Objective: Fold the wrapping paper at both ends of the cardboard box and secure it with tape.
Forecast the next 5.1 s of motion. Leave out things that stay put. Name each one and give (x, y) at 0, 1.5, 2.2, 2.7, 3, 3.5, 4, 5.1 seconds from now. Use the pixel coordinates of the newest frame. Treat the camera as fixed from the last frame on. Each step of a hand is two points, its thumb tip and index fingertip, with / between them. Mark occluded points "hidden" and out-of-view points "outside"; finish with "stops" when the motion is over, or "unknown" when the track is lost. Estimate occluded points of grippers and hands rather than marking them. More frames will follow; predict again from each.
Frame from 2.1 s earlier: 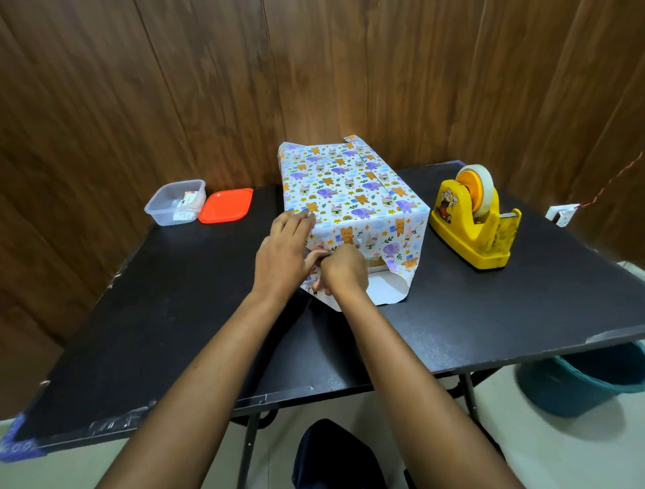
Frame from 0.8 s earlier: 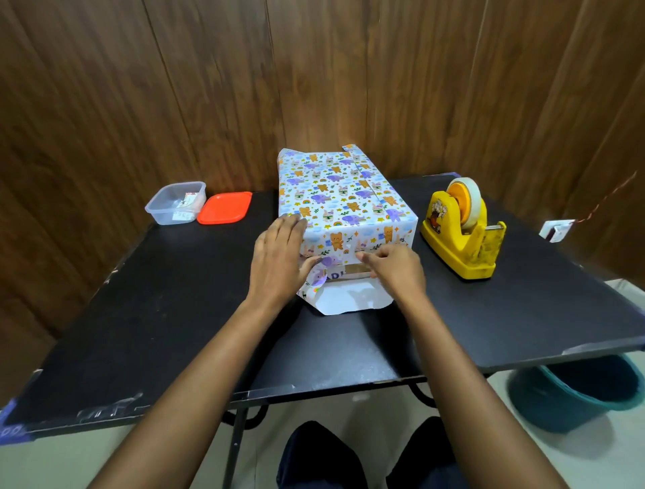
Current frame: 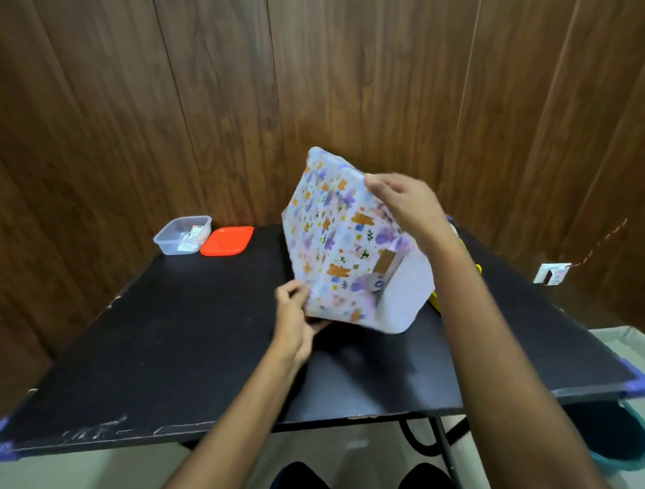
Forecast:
box wrapped in animal-print paper: (348, 242) (341, 258) (338, 252) stops
left hand: (309, 286)/(306, 282) (258, 257)/(268, 280) (295, 275)/(296, 284) (304, 285)/(301, 289) (308, 294)/(304, 292) (298, 292)/(299, 301) (304, 288)/(291, 293) (283, 269)/(287, 278)
right hand: (364, 170)/(357, 181) (404, 245)/(404, 266) (394, 266)/(390, 268) (389, 270)/(383, 272) (377, 285)/(375, 283) (375, 284)/(374, 298) (374, 281)/(386, 306) (395, 252)/(391, 263)

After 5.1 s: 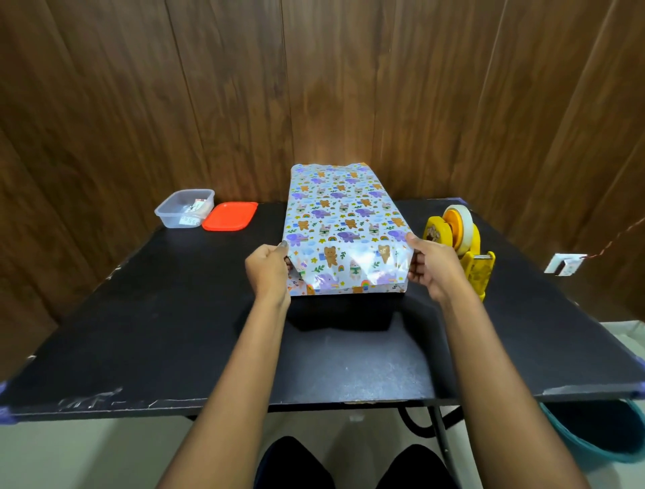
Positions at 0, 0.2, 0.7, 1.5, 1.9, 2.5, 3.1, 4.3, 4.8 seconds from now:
left hand: (284, 247)/(288, 257) (284, 249)/(290, 258) (303, 262)/(304, 270) (300, 268)/(298, 281) (297, 269)/(297, 282) (309, 258)/(350, 246) (311, 263)/(360, 269) stops
right hand: (404, 235)/(398, 247) (404, 236)/(398, 247) (405, 242)/(399, 252) (388, 267)/(384, 270) (384, 269)/(385, 277) (385, 264)/(392, 286) (401, 255)/(411, 267) (491, 246)/(483, 262) (488, 262)/(483, 268)

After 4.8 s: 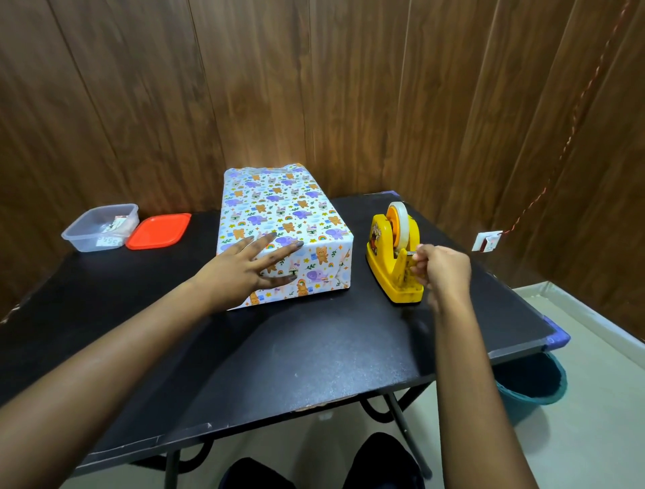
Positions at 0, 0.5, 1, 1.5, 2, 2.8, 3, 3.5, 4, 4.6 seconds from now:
piece of clear tape: hidden (415, 256) (314, 283) (294, 280) (296, 282) hidden hidden hidden hidden hidden
piece of clear tape: hidden hidden hidden hidden hidden hidden hidden hidden (413, 252) (399, 271)
left hand: (249, 272)/(300, 273) (247, 272)/(300, 273) (241, 277)/(294, 270) (243, 282)/(288, 271) (245, 280)/(286, 270) (268, 287)/(303, 268) (307, 271)/(319, 245) (319, 255)/(328, 223) (319, 254)/(329, 223) (314, 274)/(317, 237)
right hand: (418, 249)/(413, 255) (417, 253)/(407, 268) (315, 283)/(316, 292) (292, 280)/(289, 290) (300, 274)/(300, 291) (357, 262)/(362, 279) (421, 229)/(428, 246) (400, 237)/(408, 246) (410, 250)/(415, 270) (396, 270)/(396, 283)

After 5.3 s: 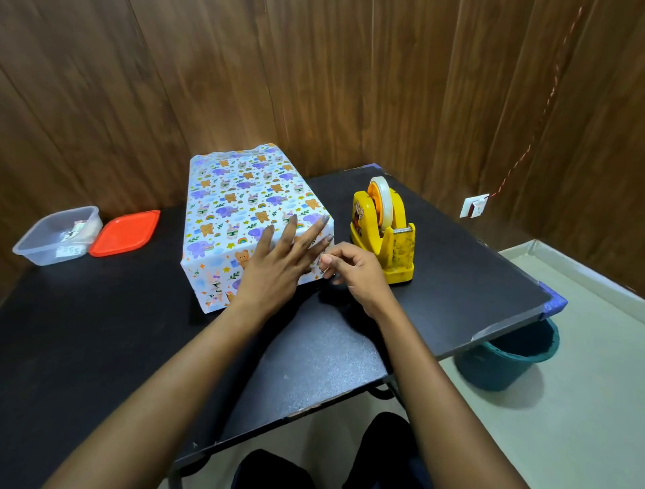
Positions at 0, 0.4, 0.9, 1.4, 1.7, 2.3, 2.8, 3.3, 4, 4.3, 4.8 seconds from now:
piece of clear tape: hidden hidden hidden hidden hidden hidden hidden hidden (401, 236) (402, 240) (313, 267)
left hand: (301, 259)/(327, 230) (314, 279)/(313, 237) (313, 290)/(313, 261) (276, 254)/(315, 244) (276, 253)/(311, 247) (271, 260)/(313, 249) (268, 264)/(307, 257) (340, 249)/(348, 243) (308, 260)/(318, 249) (293, 266)/(304, 255) (219, 264)/(213, 236)
right hand: (323, 258)/(324, 265) (319, 265)/(323, 269) (328, 266)/(329, 272) (313, 266)/(314, 271) (313, 265)/(313, 271) (316, 256)/(334, 268) (339, 260)/(337, 264) (389, 216)/(396, 223) (400, 237)/(397, 255) (405, 241)/(395, 255) (312, 265)/(317, 281)

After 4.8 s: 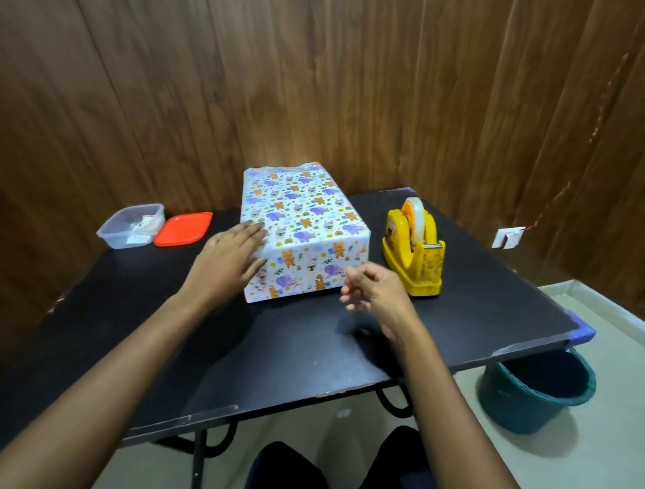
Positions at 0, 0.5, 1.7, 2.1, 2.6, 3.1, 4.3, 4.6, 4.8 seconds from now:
piece of clear tape: (348, 269) (263, 272) (253, 275) (258, 272) (259, 277) (269, 276) (266, 282) (271, 281) (266, 275)
left hand: (267, 258)/(263, 236) (259, 265)/(259, 234) (250, 270)/(263, 237) (248, 270)/(263, 236) (255, 267)/(262, 236) (267, 267)/(271, 277) (262, 282)/(261, 286) (239, 238)/(231, 226) (265, 262)/(254, 226)
right hand: (347, 268)/(351, 282) (266, 272)/(263, 283) (254, 274)/(248, 282) (260, 270)/(253, 278) (262, 270)/(256, 283) (279, 243)/(267, 286) (264, 282)/(266, 285) (270, 281)/(273, 285) (265, 276)/(268, 281)

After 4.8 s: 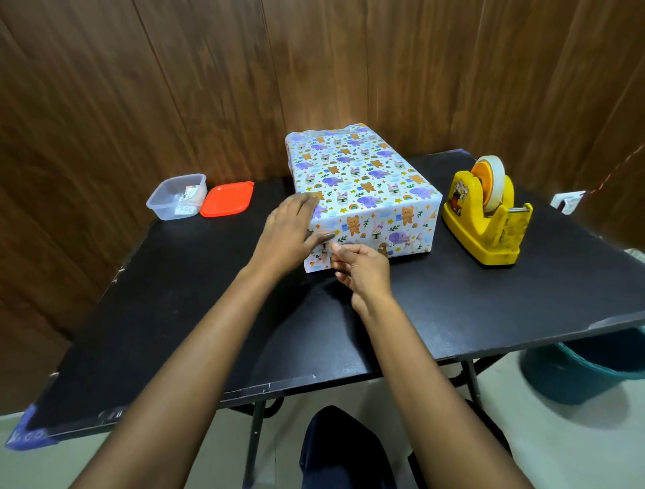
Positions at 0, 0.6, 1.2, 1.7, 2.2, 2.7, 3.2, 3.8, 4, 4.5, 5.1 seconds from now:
box wrapped in animal-print paper: (360, 193) (360, 193) (360, 193) (360, 193) (360, 193) (356, 194) (354, 176) (333, 113) (337, 114) (337, 236) (338, 219)
left hand: (329, 231)/(315, 192) (332, 237)/(318, 201) (318, 237)/(319, 197) (320, 237)/(319, 197) (314, 235)/(318, 196) (313, 191)/(298, 190) (321, 203)/(319, 200) (277, 178)/(267, 139) (235, 167)/(266, 157) (253, 195)/(277, 214) (291, 209)/(289, 208)
right hand: (331, 245)/(336, 250) (341, 246)/(345, 247) (327, 248)/(330, 250) (338, 252)/(356, 260) (325, 240)/(339, 266) (413, 163)/(424, 179) (411, 197)/(410, 198) (426, 141)/(399, 142) (427, 129)/(404, 144) (399, 175)/(391, 188) (391, 188)/(384, 207)

